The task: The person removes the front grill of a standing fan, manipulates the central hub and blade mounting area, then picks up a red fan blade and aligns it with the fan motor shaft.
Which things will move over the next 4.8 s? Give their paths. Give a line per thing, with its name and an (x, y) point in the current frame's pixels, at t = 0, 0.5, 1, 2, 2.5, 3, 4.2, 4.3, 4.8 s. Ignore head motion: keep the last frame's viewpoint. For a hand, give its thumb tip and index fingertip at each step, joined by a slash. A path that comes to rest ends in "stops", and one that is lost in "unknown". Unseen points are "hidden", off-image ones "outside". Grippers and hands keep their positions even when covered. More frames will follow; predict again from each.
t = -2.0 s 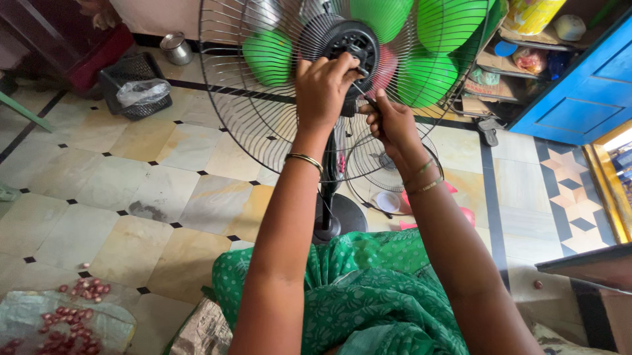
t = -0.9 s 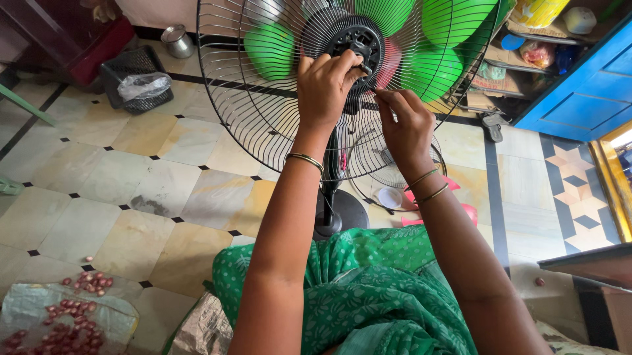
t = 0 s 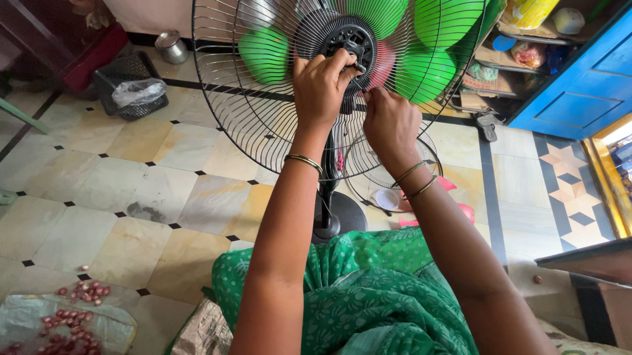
black standing fan with wire rear grill: (349, 49) (349, 49) (320, 51) (292, 32) (293, 35) (279, 38) stops
small screwdriver: (361, 91) (362, 94) (356, 111) (315, 70) (317, 69) (314, 74) (298, 73) (296, 76) (299, 69)
left hand: (362, 66)/(351, 62) (363, 69)/(351, 64) (330, 65)/(322, 60) (300, 45)/(286, 46) (301, 52)/(295, 45) (289, 52)/(279, 49) stops
right hand: (368, 94)/(372, 102) (372, 90)/(360, 102) (366, 116)/(369, 113) (326, 74)/(324, 68) (330, 72)/(328, 65) (323, 79)/(321, 72) (303, 84)/(302, 75) (302, 87)/(300, 76) (311, 91)/(308, 69)

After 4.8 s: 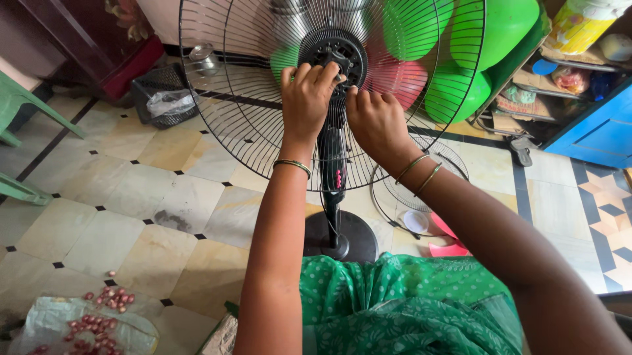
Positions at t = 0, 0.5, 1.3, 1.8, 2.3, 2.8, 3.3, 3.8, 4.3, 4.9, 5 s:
black standing fan with wire rear grill: (334, 58) (329, 62) (328, 67) (330, 66) (329, 65) (328, 65) (327, 67) (332, 67) (350, 77) (348, 131) (348, 131)
small screwdriver: (348, 89) (349, 92) (350, 97) (343, 97) (344, 94) (344, 94) (341, 86) (341, 98) (428, 93) (418, 110) (424, 107)
small metal screw: hidden hidden hidden hidden hidden hidden hidden hidden hidden (255, 171) (270, 182)
left hand: (344, 73)/(335, 69) (348, 80)/(332, 74) (345, 79)/(328, 78) (347, 78)/(330, 78) (348, 78)/(331, 76) (348, 79)/(330, 77) (351, 89)/(332, 76) (348, 82)/(327, 72) (332, 88)/(330, 73) (239, 156)/(237, 147) (267, 169)/(256, 155)
right hand: (358, 110)/(357, 89) (347, 101)/(352, 108) (360, 106)/(358, 95) (353, 108)/(346, 98) (361, 109)/(348, 94) (362, 111)/(348, 93) (354, 106)/(354, 100) (344, 96)/(332, 109) (435, 102)/(428, 108) (426, 118)/(422, 120) (433, 115)/(428, 120)

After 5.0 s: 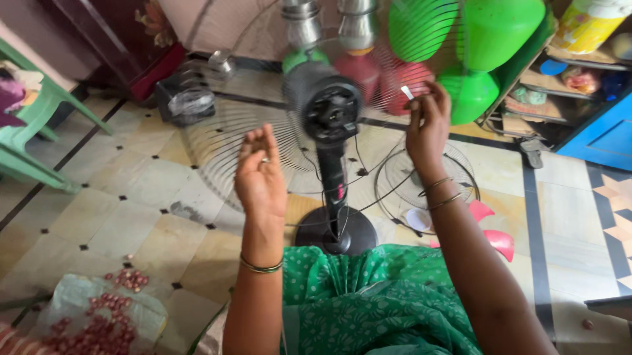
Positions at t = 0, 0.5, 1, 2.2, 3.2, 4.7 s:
black standing fan with wire rear grill: (331, 110) (331, 110) (331, 110) (339, 99) (336, 75) (345, 76)
small screwdriver: (409, 96) (374, 160) hidden (387, 70) (368, 119) hidden
small metal screw: (265, 160) (327, 156) (339, 179) hidden (349, 113) (327, 95)
left hand: (262, 148)/(252, 135) (335, 159)/(327, 144) (314, 151)/(330, 150) (323, 115)/(346, 64) (322, 98)/(338, 36) (318, 90)/(349, 45)
right hand: (416, 103)/(413, 108) (366, 161)/(371, 157) (343, 189)/(343, 178) (375, 70)/(376, 70) (352, 117)/(354, 110) (327, 100)/(330, 94)

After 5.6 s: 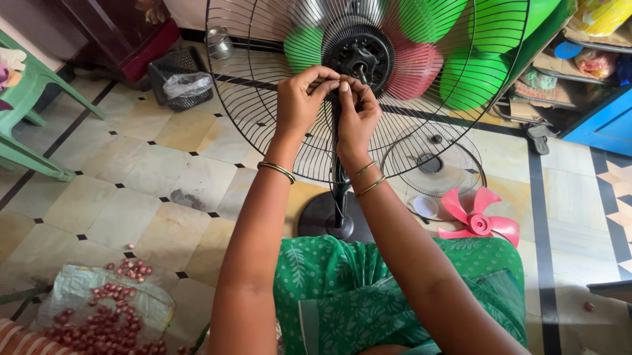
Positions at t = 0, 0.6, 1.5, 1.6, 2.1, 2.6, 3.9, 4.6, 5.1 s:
black standing fan with wire rear grill: (358, 59) (356, 62) (358, 64) (358, 64) (354, 63) (352, 62) (355, 63) (382, 65) (385, 66)
small screwdriver: hidden hidden hidden hidden hidden hidden (386, 67) (411, 84) (384, 98)
left hand: (336, 79)/(335, 74) (336, 80)/(332, 75) (335, 76)/(329, 66) (333, 75)/(322, 58) (328, 76)/(329, 66) (324, 80)/(318, 75) (280, 63)/(237, 40) (263, 77)/(242, 41) (265, 78)/(242, 41)
right hand: (345, 86)/(343, 80) (362, 87)/(357, 87) (365, 87)/(360, 90) (362, 88)/(357, 90) (360, 88)/(355, 89) (360, 86)/(355, 89) (383, 76)/(376, 72) (415, 94)/(423, 83) (385, 98)/(383, 90)

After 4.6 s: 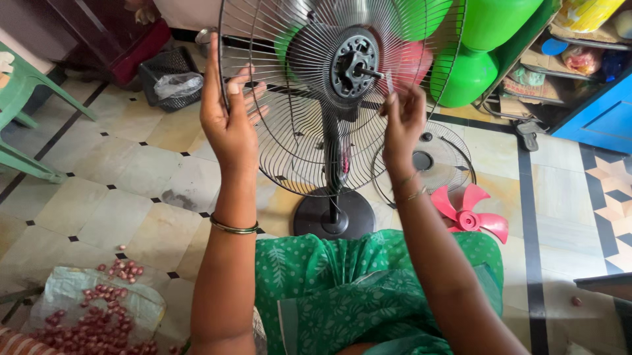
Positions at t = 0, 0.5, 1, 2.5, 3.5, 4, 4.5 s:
small screwdriver: (389, 84) (360, 98) (355, 88) (353, 92) (350, 87) (352, 86) (355, 87)
left hand: (233, 79)/(211, 43) (236, 80)/(211, 43) (234, 81)/(213, 47) (235, 85)/(216, 51) stops
right hand: (393, 94)/(401, 83) (361, 98)/(359, 90) (360, 93)/(358, 89) (360, 101)/(358, 95) (356, 98)/(356, 92) (362, 95)/(358, 90) (357, 95)/(360, 84)

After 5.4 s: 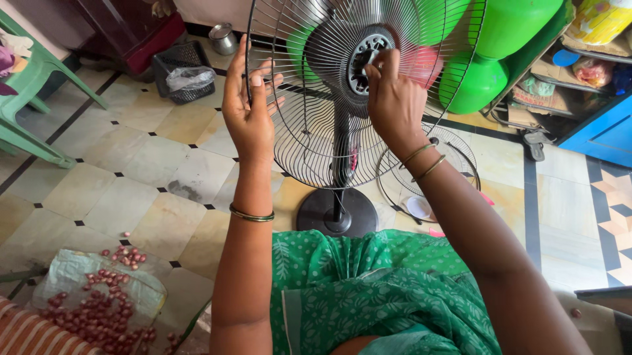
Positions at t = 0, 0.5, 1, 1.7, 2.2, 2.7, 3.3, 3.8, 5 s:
small screwdriver: (370, 61) (369, 79) (363, 77) (379, 81) (363, 76) (379, 76) stops
right hand: (369, 68)/(380, 71) (380, 85)/(376, 82) (366, 73)/(390, 87) (386, 88)/(388, 83) (363, 73)/(380, 84) (391, 91)/(384, 80) (389, 89)/(391, 91) (378, 82)/(390, 83) (382, 94)/(371, 78)

